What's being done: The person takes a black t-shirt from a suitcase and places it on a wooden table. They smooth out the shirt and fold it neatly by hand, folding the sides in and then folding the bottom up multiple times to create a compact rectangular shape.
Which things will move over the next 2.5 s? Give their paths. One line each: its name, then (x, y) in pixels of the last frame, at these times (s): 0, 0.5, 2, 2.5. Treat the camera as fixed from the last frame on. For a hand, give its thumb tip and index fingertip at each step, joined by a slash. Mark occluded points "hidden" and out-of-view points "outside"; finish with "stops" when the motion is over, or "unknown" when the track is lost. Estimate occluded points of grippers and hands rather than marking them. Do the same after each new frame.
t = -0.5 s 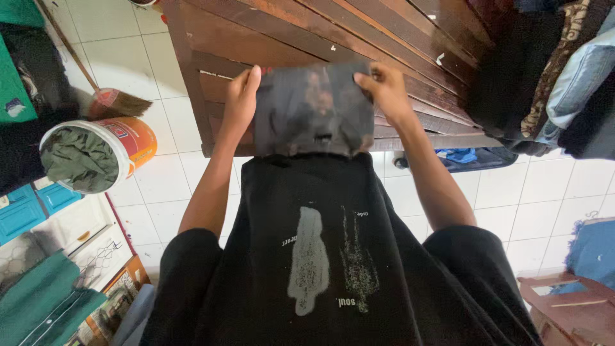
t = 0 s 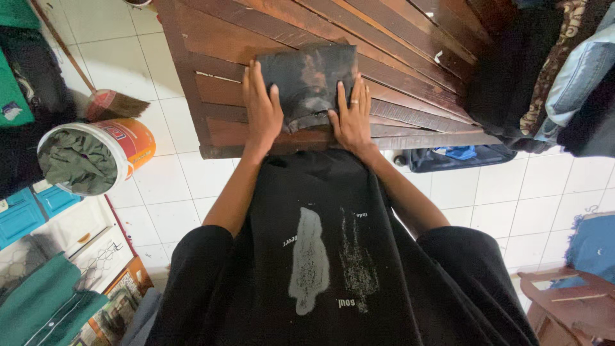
left hand: (274, 86)/(257, 64) (272, 115)/(253, 89) (295, 100)/(284, 72) (269, 113)/(254, 97)
right hand: (331, 109)/(343, 80) (349, 110)/(362, 81) (323, 109)/(324, 81) (361, 112)/(368, 93)

